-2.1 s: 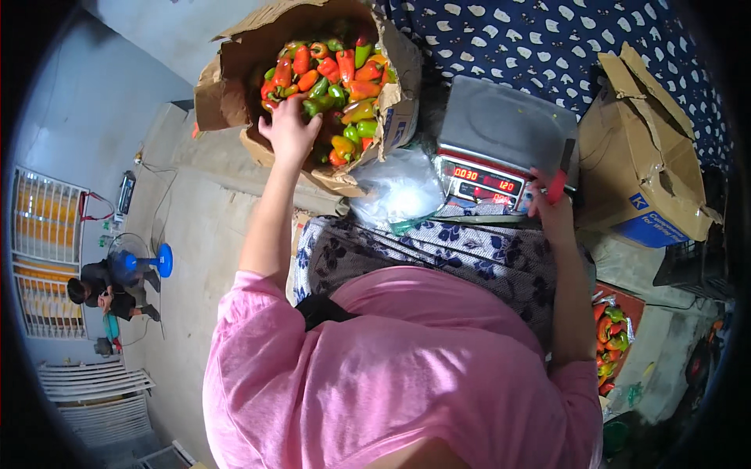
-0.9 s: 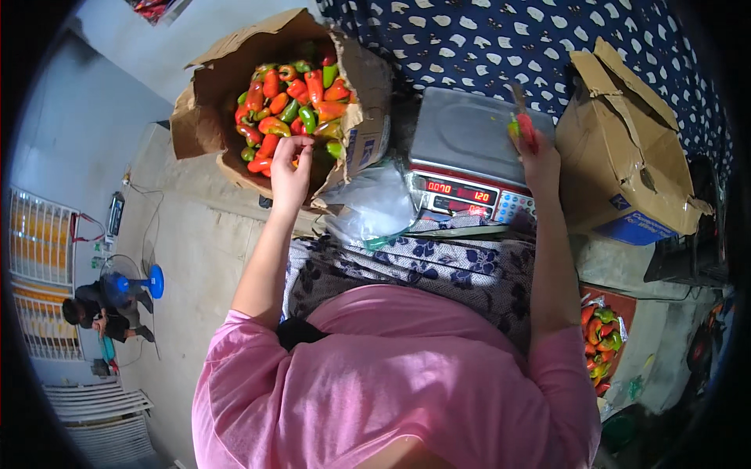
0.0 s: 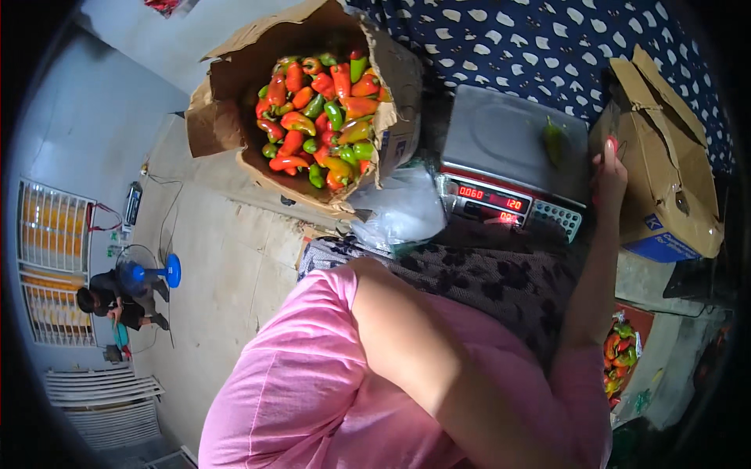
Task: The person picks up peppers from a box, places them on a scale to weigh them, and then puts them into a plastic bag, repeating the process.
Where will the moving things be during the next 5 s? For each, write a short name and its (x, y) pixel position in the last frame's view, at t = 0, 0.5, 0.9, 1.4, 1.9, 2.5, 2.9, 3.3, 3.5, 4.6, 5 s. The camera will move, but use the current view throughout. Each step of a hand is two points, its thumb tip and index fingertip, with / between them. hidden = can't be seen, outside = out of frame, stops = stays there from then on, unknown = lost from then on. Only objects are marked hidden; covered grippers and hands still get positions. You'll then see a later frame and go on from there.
red-handled knife: (613, 138) (638, 161) (699, 212) (697, 172) (698, 215) (622, 233) (547, 239) (552, 241) (555, 240) (560, 240) (547, 240)
thin grey-green strip: hidden hidden hidden hidden hidden hidden hidden (425, 245) (379, 234) (347, 227) (347, 227)
left hand: outside outside outside outside (505, 250)/(508, 231) (509, 247)/(493, 236) (498, 248)/(494, 233) (397, 259)/(391, 259) (340, 249)/(332, 247) (313, 253)/(312, 244) (321, 225)/(316, 216)
right hand: (610, 144)/(601, 161) (632, 163)/(621, 176) (686, 213)/(697, 199) (687, 192)/(693, 183) (684, 197)/(686, 187) (605, 217)/(608, 204) (541, 251)/(536, 247) (546, 256)/(547, 254) (546, 253)/(547, 253) (553, 250)/(557, 249) (546, 255)/(538, 243)

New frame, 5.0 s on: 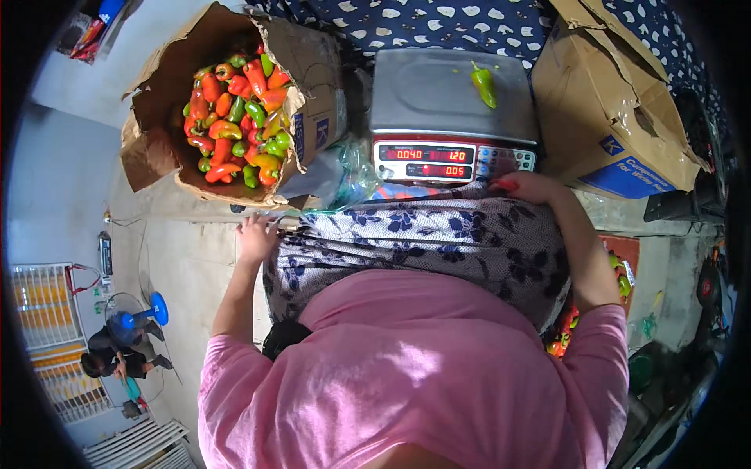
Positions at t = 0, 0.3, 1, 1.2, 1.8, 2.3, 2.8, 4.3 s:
red-handled knife: (501, 184) (494, 178) (509, 130) (487, 127) (467, 151) (470, 146) (475, 127) (409, 156)
left hand: (274, 229)/(267, 221) (277, 242)/(278, 238) (249, 169)/(253, 167) (217, 133)/(206, 127) (219, 139)/(213, 135) (236, 145)/(213, 140) (201, 118)/(200, 122) (347, 195)/(343, 179)
right hand: (504, 199)/(493, 190) (503, 199)/(503, 197) (511, 115)/(491, 125) (491, 128)/(477, 133) (464, 140)/(466, 164) (470, 153)/(462, 152) (476, 136)/(466, 137) (384, 209)/(373, 167)

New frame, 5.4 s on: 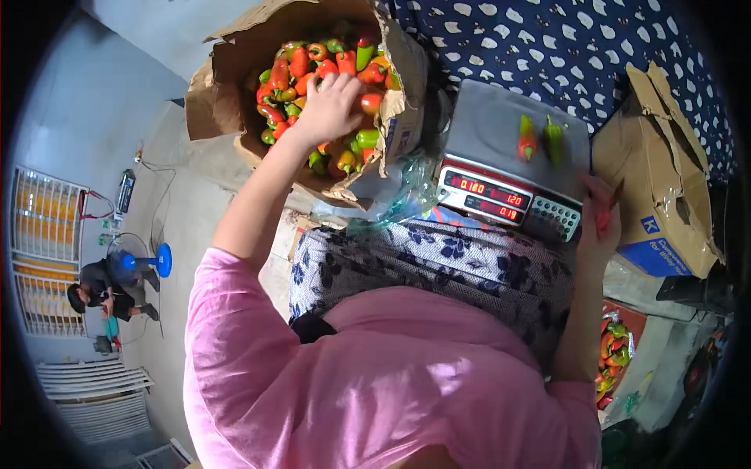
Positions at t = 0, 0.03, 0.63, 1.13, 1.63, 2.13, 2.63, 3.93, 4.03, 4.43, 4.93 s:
red-handled knife: (607, 211) (606, 212) (596, 199) (573, 195) (576, 190) (573, 193) (574, 190) (466, 314) (460, 332) (531, 250) (569, 191)
short orange pepper: (368, 103) (370, 100) (434, 115) (472, 125) (490, 130) (490, 130) (490, 130) (449, 282) (445, 299) (435, 356) (478, 142)
yellow-orange pepper: hidden hidden (410, 147) (514, 131) stops
left hand: (354, 116)/(357, 92) (356, 109)/(357, 85) (435, 148)/(436, 102) (517, 148)/(501, 105) (339, 103)/(340, 91) (338, 129)/(337, 111) (331, 93)/(332, 79) (453, 310)/(461, 272) (457, 326)/(454, 288) (456, 361)/(449, 339) (480, 156)/(461, 139)
right hand: (580, 195)/(588, 174) (583, 203)/(591, 183) (581, 193)/(578, 186) (561, 190)/(562, 186) (564, 189)/(563, 186) (561, 190)/(559, 188) (568, 185)/(565, 181) (454, 332)/(478, 310) (449, 350)/(476, 324) (653, 192)/(636, 204) (571, 194)/(563, 194)

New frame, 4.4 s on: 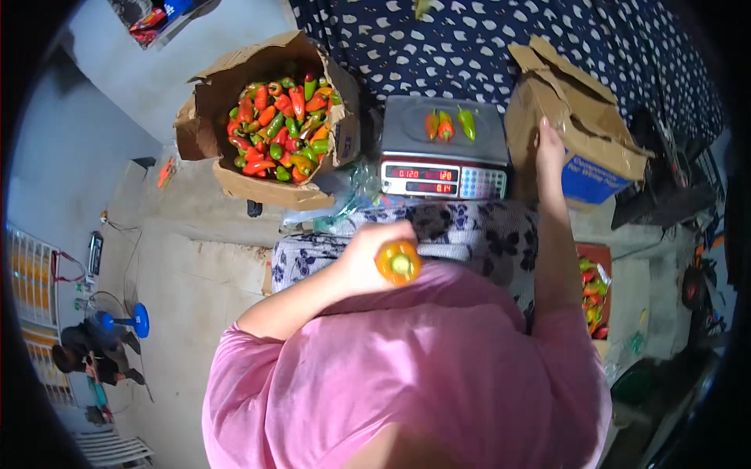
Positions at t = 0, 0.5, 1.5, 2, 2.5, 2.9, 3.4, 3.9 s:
red-handled knife: (453, 187) (480, 150) (471, 152) (405, 220) (532, 173) (610, 144) (607, 139) (454, 134)
red and lime-green pepper: (446, 125) (446, 125) (446, 125) (446, 125) (446, 125) (446, 125) (442, 123) (438, 171)
short orange pepper: (398, 261) (401, 140) (402, 123) stops
yellow-orange pepper: (432, 124) (432, 124) (419, 121) (391, 213) (390, 220) (588, 110) (582, 109) (446, 134)
left hand: (419, 272)/(406, 252) (406, 150)/(389, 143) (418, 131)/(417, 121) (407, 226)/(393, 213) (399, 229)/(389, 219) (420, 170)/(415, 153) (441, 144)/(443, 129) (426, 178)/(436, 159)
right hand: (541, 118)/(532, 133) (482, 151)/(477, 155) (468, 157)/(467, 159) (402, 233)/(409, 215) (443, 191)/(444, 184) (593, 118)/(600, 108) (587, 117)/(591, 109) (448, 141)/(455, 129)

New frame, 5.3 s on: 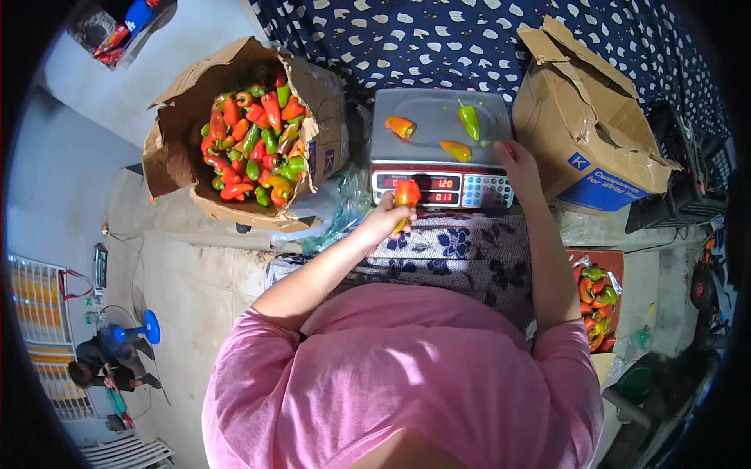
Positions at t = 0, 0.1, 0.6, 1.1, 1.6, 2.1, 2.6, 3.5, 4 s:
red-handled knife: (503, 149) (495, 144) (498, 126) (473, 107) (430, 175) (378, 263) (426, 209) (471, 141) (471, 141)
green pepper: (469, 121) (469, 121) (469, 121) (465, 114) (408, 166) (373, 233) (385, 277) (418, 230) (462, 164)
red and lime-green pepper: (406, 199) (410, 185) (438, 115) (436, 134) stops
left hand: (412, 210)/(407, 200) (416, 199)/(407, 177) (437, 129)/(427, 109) (384, 208)/(388, 190) (399, 199)/(401, 177) (396, 242)/(393, 232) (401, 284)/(400, 263) (402, 258)/(401, 227) (286, 236)/(281, 227)
right hand: (495, 147)/(497, 148) (480, 145)/(490, 148) (493, 140)/(498, 133) (464, 121)/(475, 110) (419, 184)/(424, 173) (398, 258)/(409, 243) (426, 205)/(437, 198) (422, 236)/(413, 222) (473, 166)/(467, 155)

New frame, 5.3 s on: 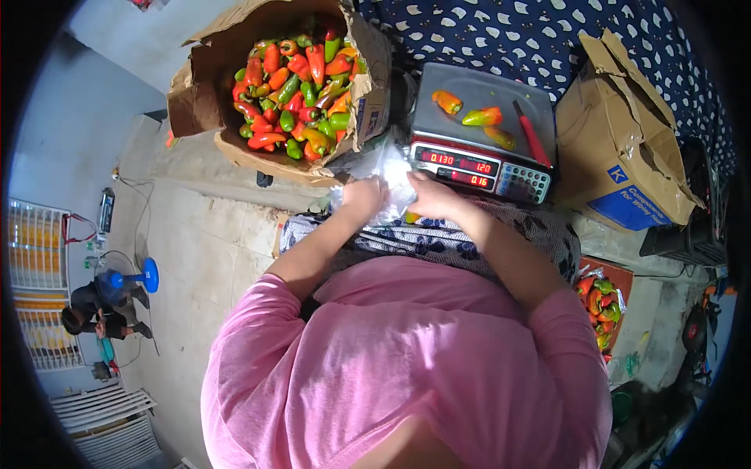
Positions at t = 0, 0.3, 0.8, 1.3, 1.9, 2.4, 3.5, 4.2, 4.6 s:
green pepper: (412, 217) (406, 214) (461, 173) (519, 129) stops
bundle of clear plastic bags: (380, 183) (373, 180) (392, 195) (388, 193) (396, 194) (381, 185) (377, 178) (363, 207) (363, 207)
single clear plastic bag: hidden hidden hidden hidden hidden hidden (451, 212) (493, 245) (459, 259)
left hand: (388, 191)/(375, 185) (371, 202)/(367, 198) (386, 200)/(391, 185) (380, 229)/(382, 199) (387, 204)/(380, 197) (409, 220)/(410, 198) (377, 226)/(374, 187) (437, 273)/(436, 236) (420, 277)/(426, 269)
right hand: (409, 207)/(410, 172) (404, 209)/(401, 178) (519, 121)/(525, 107) outside outside (423, 209)/(423, 202) (471, 210)/(481, 224) (442, 250)/(439, 266) (473, 235)/(455, 248)

